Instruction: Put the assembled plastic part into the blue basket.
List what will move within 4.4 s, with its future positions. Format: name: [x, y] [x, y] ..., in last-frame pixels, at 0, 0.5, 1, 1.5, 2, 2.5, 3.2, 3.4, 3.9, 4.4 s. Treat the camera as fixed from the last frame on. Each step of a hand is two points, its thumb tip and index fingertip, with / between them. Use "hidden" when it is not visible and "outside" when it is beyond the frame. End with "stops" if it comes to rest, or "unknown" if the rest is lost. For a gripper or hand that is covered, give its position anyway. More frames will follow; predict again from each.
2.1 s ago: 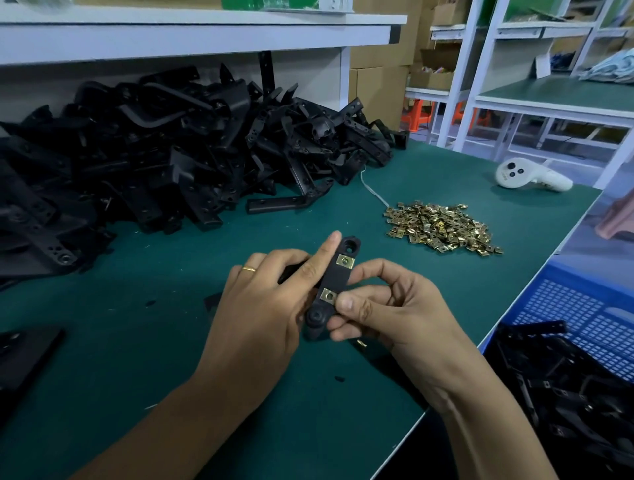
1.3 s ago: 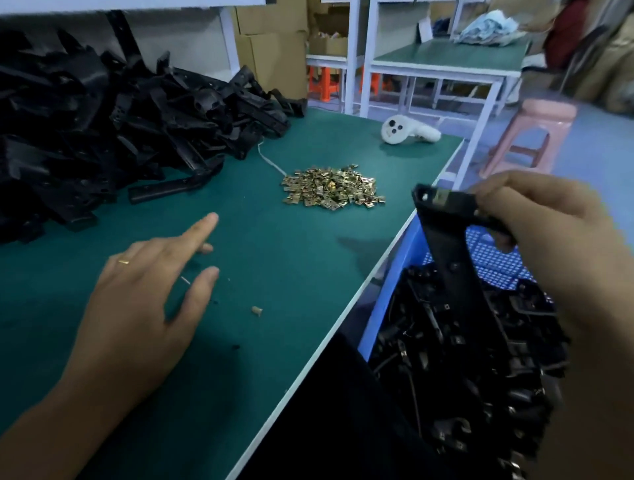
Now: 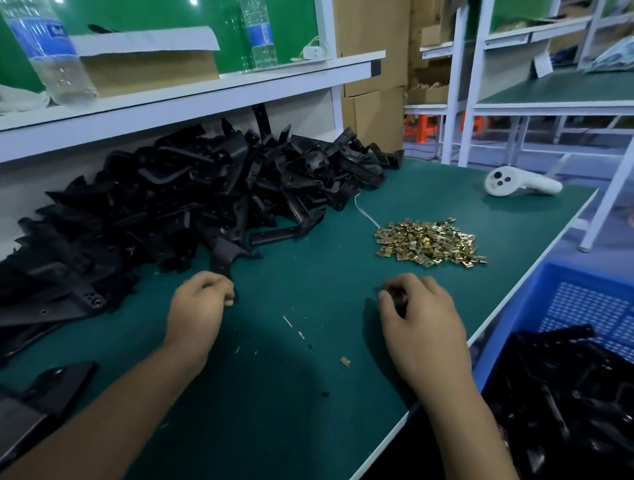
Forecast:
black plastic bracket: [224, 257] [276, 291] [305, 299] [301, 300] [320, 305] [317, 304] [331, 322] [329, 311] [321, 304] [315, 303]
brass clip fastener: hidden hidden hidden hidden [351, 296] [346, 298] [349, 320] [343, 307] [337, 291] [332, 288]
left hand: [227, 285]/[232, 293] [285, 320]/[258, 292] [284, 329]/[278, 286] [294, 317]/[281, 292] [306, 328]/[301, 280] [304, 325]/[300, 279] [312, 338]/[322, 297] [310, 331]/[317, 292] [308, 330]/[305, 288] [306, 328]/[305, 284]
right hand: [384, 289]/[386, 287] [399, 296]/[398, 279] [378, 302]/[378, 299] [365, 317]/[375, 313] [359, 300]/[352, 295] [355, 299]/[348, 294] [355, 316]/[363, 307] [349, 303]/[357, 291] [402, 285]/[400, 267] [401, 286]/[395, 280]

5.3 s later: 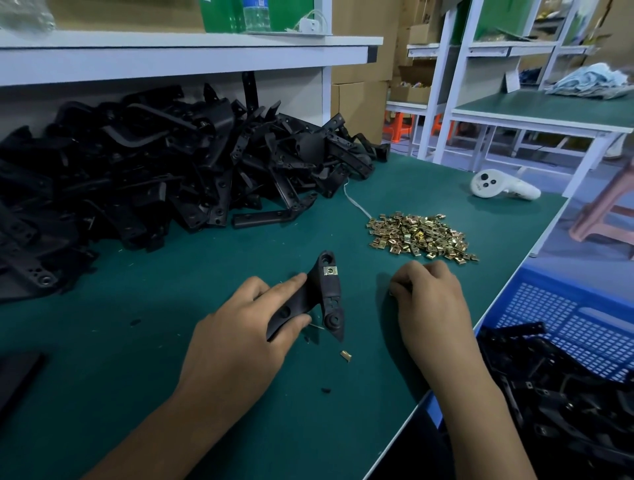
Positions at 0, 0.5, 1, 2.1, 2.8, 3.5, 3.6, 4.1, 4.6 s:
black plastic bracket: [313, 290] [315, 288] [307, 283] [306, 283] [299, 273] [302, 279] [301, 278] [295, 275] [289, 273]
brass clip fastener: [330, 270] [334, 270] [323, 262] [322, 263] [315, 255] [319, 259] [317, 258] [312, 255] [306, 254]
brass clip fastener: hidden hidden [359, 281] hidden hidden [334, 291] [332, 290] [328, 284] [322, 286]
left hand: [307, 318]/[302, 270] [308, 315]/[301, 267] [301, 309]/[293, 260] [300, 306]/[291, 260] [293, 301]/[281, 254] [295, 303]/[282, 259] [295, 303]/[280, 258] [289, 298]/[274, 255] [280, 298]/[267, 254]
right hand: [401, 281]/[399, 285] [381, 278]/[389, 283] [365, 285]/[360, 286] [366, 344]/[367, 330] [343, 278]/[343, 279] [336, 282]/[313, 292] [334, 281]/[313, 294] [332, 277]/[316, 281] [330, 276]/[317, 283]

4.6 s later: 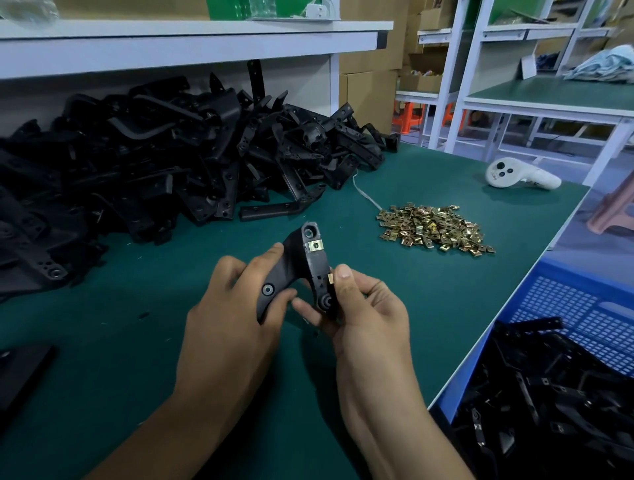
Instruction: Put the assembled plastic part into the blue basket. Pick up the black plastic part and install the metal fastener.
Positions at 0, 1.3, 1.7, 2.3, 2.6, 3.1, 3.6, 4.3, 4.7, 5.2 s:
black plastic bracket: [280, 208] [280, 208] [280, 208] [280, 208] [280, 208] [295, 202] [302, 299] [310, 293] [313, 295] [314, 297]
brass clip fastener: hidden hidden hidden hidden hidden hidden hidden [367, 271] [347, 274] [344, 283]
right hand: [340, 268]/[326, 276] [304, 290]/[324, 281] unknown

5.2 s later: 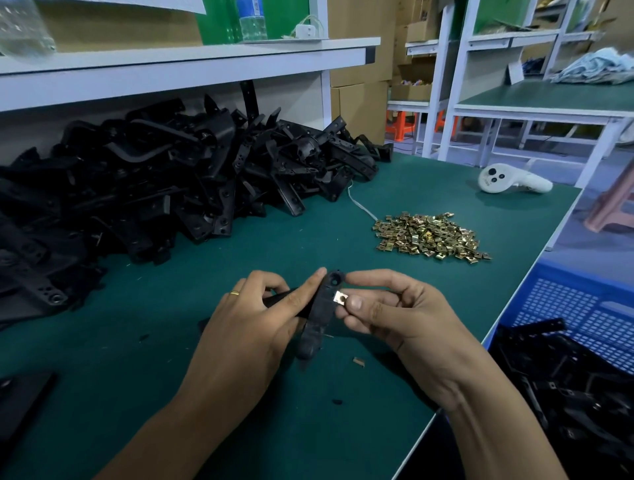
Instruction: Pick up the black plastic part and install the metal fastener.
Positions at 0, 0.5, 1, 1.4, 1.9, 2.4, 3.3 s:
black plastic bracket: [312, 313] [309, 313] [320, 317] [314, 313] [314, 314] [314, 314] [299, 292]
brass clip fastener: [341, 298] [338, 299] [338, 298] [330, 294] [330, 296] [330, 295] [308, 269]
brass clip fastener: hidden hidden hidden hidden hidden [411, 285] [323, 305]
left hand: [297, 313]/[320, 271] [300, 321]/[327, 298] [304, 316]/[325, 278] [300, 324]/[316, 285] [298, 326]/[314, 285] [299, 324]/[313, 283] [285, 304]/[283, 245]
right hand: [350, 308]/[342, 284] [339, 305]/[334, 270] [391, 264]/[388, 261] [421, 272]/[443, 261] [419, 279]/[424, 281] [419, 286]/[414, 283] [335, 308]/[328, 304]

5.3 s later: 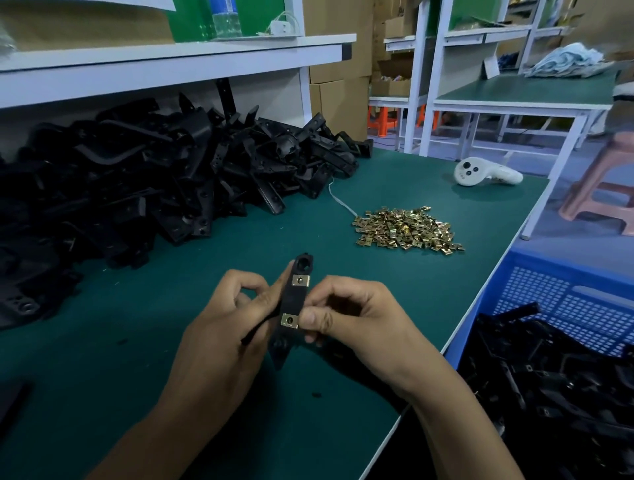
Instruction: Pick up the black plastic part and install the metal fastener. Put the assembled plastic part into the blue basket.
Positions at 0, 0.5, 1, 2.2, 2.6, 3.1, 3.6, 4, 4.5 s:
black plastic bracket: [287, 304] [383, 230] hidden hidden hidden hidden hidden hidden hidden
black plastic bracket: hidden hidden hidden [173, 217] [174, 221] [224, 286] [257, 276] [283, 320] [278, 310]
brass clip fastener: [300, 281] [445, 222] hidden hidden hidden hidden hidden hidden hidden
brass clip fastener: [289, 321] [429, 252] hidden hidden hidden hidden hidden hidden hidden
right hand: [300, 315]/[305, 318] [437, 230]/[427, 237] [372, 269]/[363, 283] [371, 271]/[365, 283] [369, 270]/[364, 283] [379, 280]/[389, 269] [399, 267]/[400, 256] [423, 278]/[412, 269] [411, 280]/[416, 281]

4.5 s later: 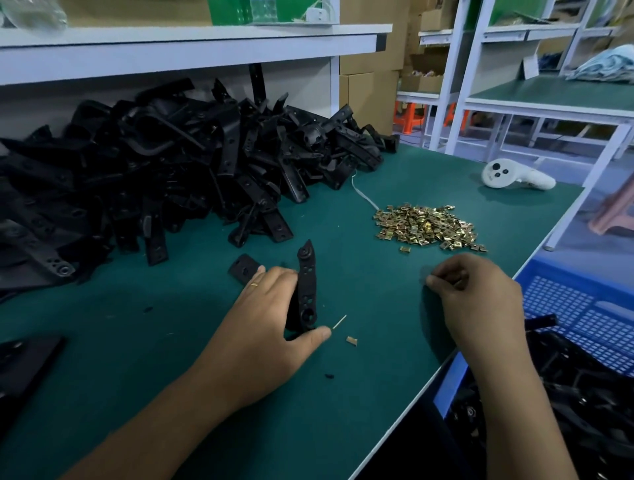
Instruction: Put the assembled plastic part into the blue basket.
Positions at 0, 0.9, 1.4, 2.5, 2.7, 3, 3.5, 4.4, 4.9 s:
black plastic bracket: [297, 292] [299, 288] [306, 275] [316, 280] [316, 283] [298, 284] [301, 286] [302, 285] [303, 272]
brass clip fastener: hidden [426, 274] [350, 256] [332, 270] [328, 270] [307, 262] [310, 266] [310, 263] [314, 254]
brass clip fastener: [405, 249] [405, 249] [405, 249] [405, 249] [405, 249] [397, 257] [383, 272] [391, 271] [329, 289]
left hand: [333, 325]/[309, 300] [329, 322]/[304, 285] [326, 319]/[305, 269] [320, 325]/[316, 275] [332, 324]/[319, 275] [325, 306]/[295, 266] [328, 310]/[302, 271] [328, 312]/[302, 270] [320, 311]/[293, 261]
right hand: [429, 277]/[435, 278] [426, 274]/[428, 273] [357, 258]/[350, 256] [339, 265]/[348, 293] [334, 261]/[335, 284] [398, 260]/[402, 248] [389, 273]/[388, 262] [396, 271]/[394, 267] [340, 289]/[335, 284]

